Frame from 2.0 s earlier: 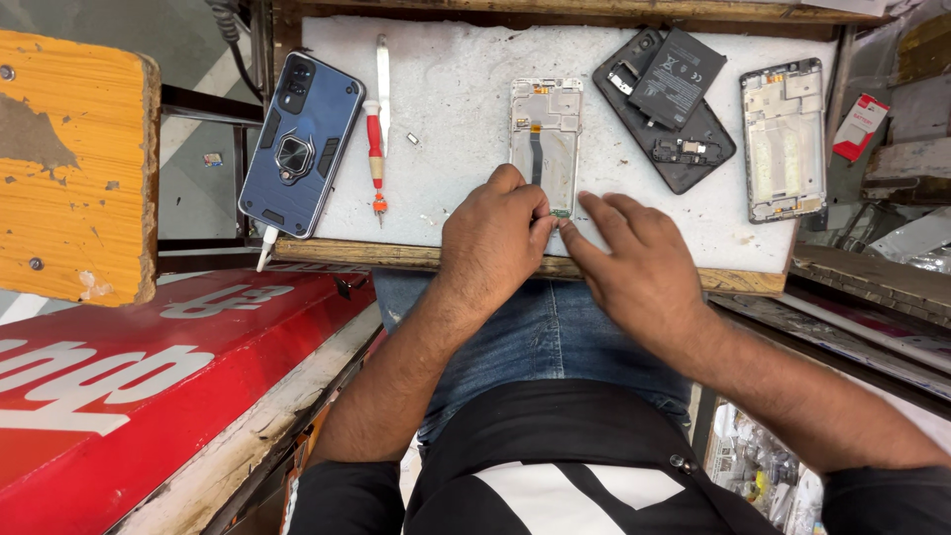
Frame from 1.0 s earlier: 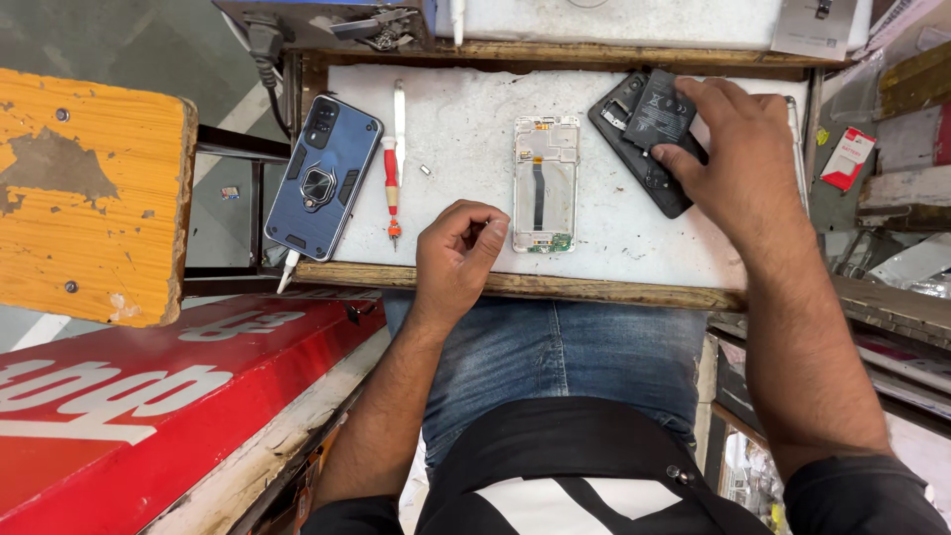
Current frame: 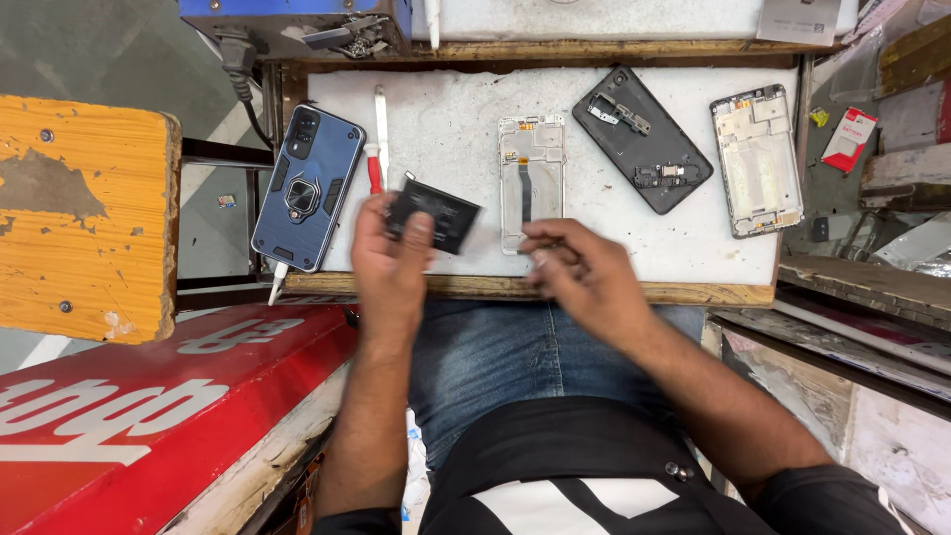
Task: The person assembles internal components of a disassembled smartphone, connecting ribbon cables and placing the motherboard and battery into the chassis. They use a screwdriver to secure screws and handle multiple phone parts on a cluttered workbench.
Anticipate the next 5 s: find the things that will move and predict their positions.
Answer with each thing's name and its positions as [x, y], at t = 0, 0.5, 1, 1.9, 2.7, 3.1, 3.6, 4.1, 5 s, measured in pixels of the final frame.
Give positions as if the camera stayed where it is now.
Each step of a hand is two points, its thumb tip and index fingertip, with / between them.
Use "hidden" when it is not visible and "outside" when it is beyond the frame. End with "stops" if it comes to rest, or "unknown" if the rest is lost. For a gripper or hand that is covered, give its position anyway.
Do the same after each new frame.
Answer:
black phone battery: [434, 217] [415, 224] [422, 235] stops
black loudspeaker module: [667, 175] [667, 175] [662, 172] [666, 172] [634, 179] [631, 194] [590, 193] [579, 219] [669, 260]
left hand: [426, 215]/[419, 202] [413, 210]/[412, 186] [401, 188]/[391, 165] [495, 165]/[490, 159] [617, 188]/[617, 164] [611, 202]/[610, 191] [557, 212]/[564, 192] [558, 246]/[558, 225] [673, 363]/[664, 276]
right hand: [548, 260]/[534, 238] [721, 181]/[720, 182] [681, 179]/[686, 159] [677, 183]/[684, 163] [637, 197]/[646, 169] [639, 198]/[645, 191] [671, 167]/[670, 166] [588, 232]/[575, 218] [723, 190]/[679, 209]

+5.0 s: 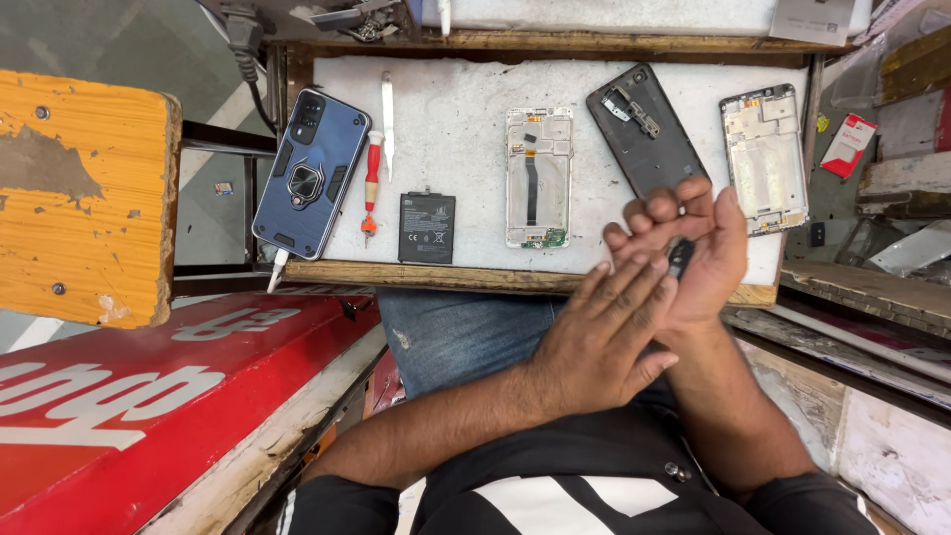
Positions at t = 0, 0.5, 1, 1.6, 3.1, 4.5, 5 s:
white phone chassis with black ribbon cable: [538, 177] [538, 177] [538, 177] [538, 177] [538, 177] [544, 164] [544, 199]
black loudspeaker module: [679, 260] [632, 298] [618, 335] [471, 230] [544, 239] [548, 235] [558, 237]
left hand: [674, 364]/[669, 277] [622, 337]/[627, 294] [598, 325]/[616, 310] [473, 245]/[457, 217] [525, 253]/[520, 226] [524, 239]/[506, 189] [528, 247]/[537, 226]
right hand: [731, 192]/[687, 210] [651, 229]/[607, 217] [645, 240]/[577, 225] [553, 253]/[553, 231] [562, 258]/[559, 228] [571, 234]/[560, 191] [584, 241]/[558, 215]

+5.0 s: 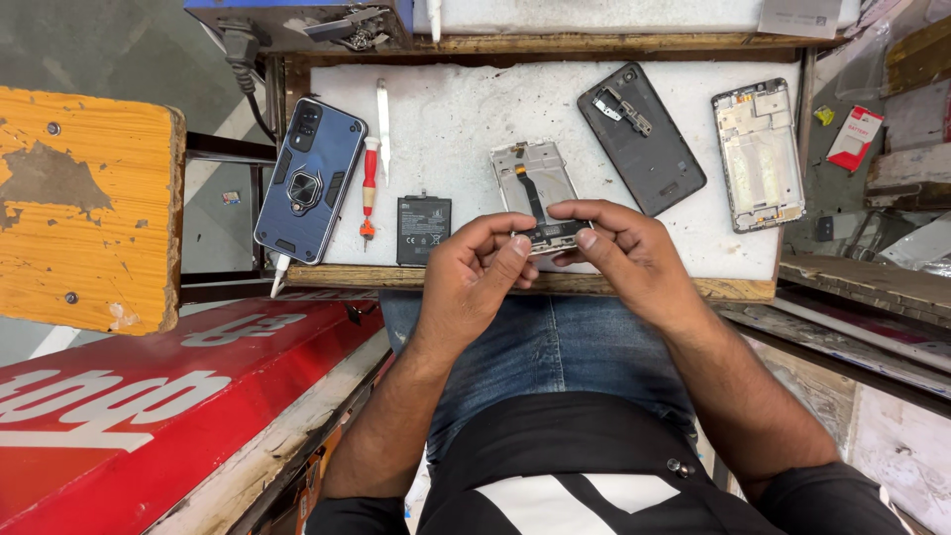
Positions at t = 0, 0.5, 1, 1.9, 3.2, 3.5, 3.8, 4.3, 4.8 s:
white phone chassis with black ribbon cable: [538, 196] [541, 199] [547, 208] [542, 208] [536, 186] [536, 174] [529, 175] stops
black loudspeaker module: [553, 233] [553, 230] [562, 225] [557, 215] [546, 237] [551, 228] [537, 233] stops
left hand: [523, 244]/[533, 223] [530, 244]/[534, 221] [540, 248]/[537, 213] [538, 230]/[532, 210] [535, 261]/[523, 225] [535, 255]/[534, 223] [519, 257]/[519, 228] [514, 249]/[513, 222] [524, 134]/[524, 100]
right hand: [579, 236]/[553, 211] [574, 244]/[555, 208] [580, 245]/[563, 209] [575, 224]/[564, 206] [563, 253]/[561, 241] [582, 239]/[573, 232] [585, 228]/[575, 216] [556, 232]/[556, 218] [538, 248]/[549, 203]

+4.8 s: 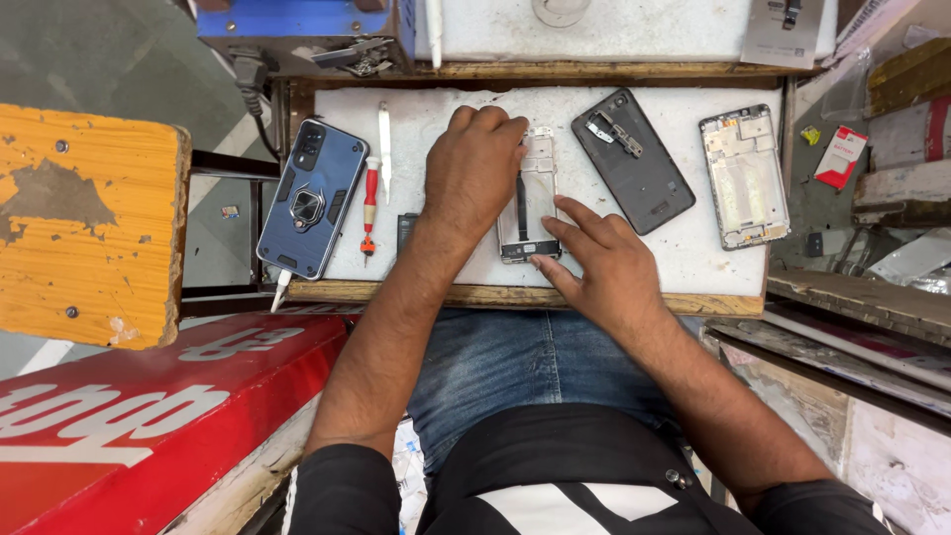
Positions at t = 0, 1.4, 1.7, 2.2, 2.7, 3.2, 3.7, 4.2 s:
black phone battery: [407, 235] [407, 235] [407, 235] [407, 235] [407, 235] [407, 235] [407, 235] [422, 248]
left hand: [523, 155]/[523, 122] [522, 147]/[520, 115] [523, 142]/[520, 106] [532, 166]/[534, 124] [513, 196]/[500, 140] [515, 192]/[485, 126] [436, 196]/[422, 171] [458, 265]/[428, 224]
right hand: [536, 264]/[547, 221] [527, 272]/[543, 222] [527, 274]/[543, 224] [560, 247]/[576, 189] [561, 229]/[572, 178] [538, 250]/[533, 223] [534, 249]/[533, 227] [553, 240]/[544, 221]

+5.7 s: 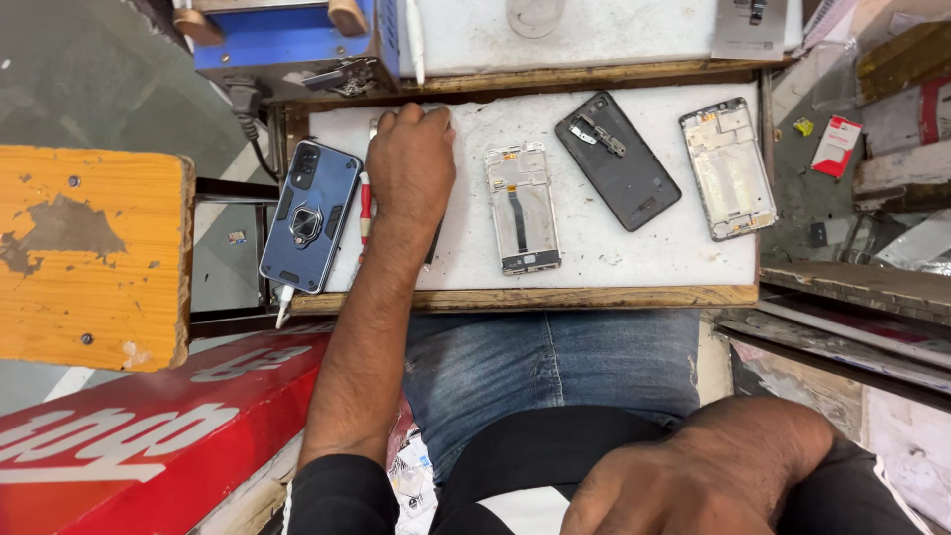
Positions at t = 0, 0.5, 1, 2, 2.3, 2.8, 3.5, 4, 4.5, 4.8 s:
red precision screwdriver: [366, 217] [366, 217] [366, 217] [372, 188] [591, 190] [611, 154] [450, 232] [461, 230] stops
left hand: [452, 137]/[442, 113] [506, 174]/[512, 153] [356, 207]/[348, 190] [385, 207]/[374, 186] [600, 205]/[572, 157] [615, 171]/[581, 112] [467, 239]/[413, 198] [475, 236]/[425, 191] stops

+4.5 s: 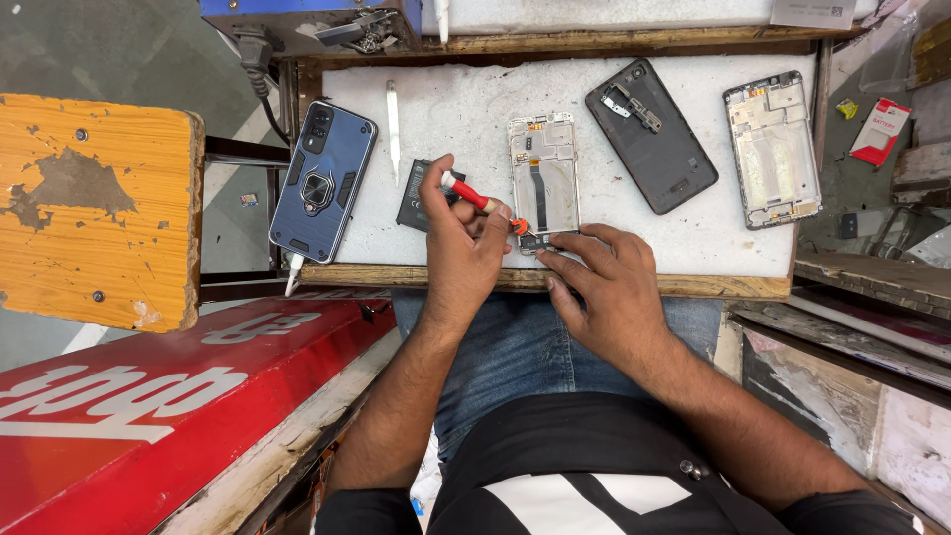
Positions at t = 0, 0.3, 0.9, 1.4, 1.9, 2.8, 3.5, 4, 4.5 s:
left hand: [499, 207]/[449, 160] [497, 210]/[444, 162] [545, 238]/[546, 206] [545, 245]/[556, 219] [541, 248]/[564, 218] [545, 244]/[573, 211] [543, 247]/[563, 214] [549, 242]/[567, 209] [537, 245]/[555, 211]
right hand: [551, 283]/[543, 256] [550, 283]/[544, 257] [550, 283]/[546, 257] [553, 289]/[549, 261] [684, 223]/[681, 207] [694, 175]/[708, 172] [693, 179]/[702, 170] [711, 176]/[718, 191] [653, 212]/[652, 214]

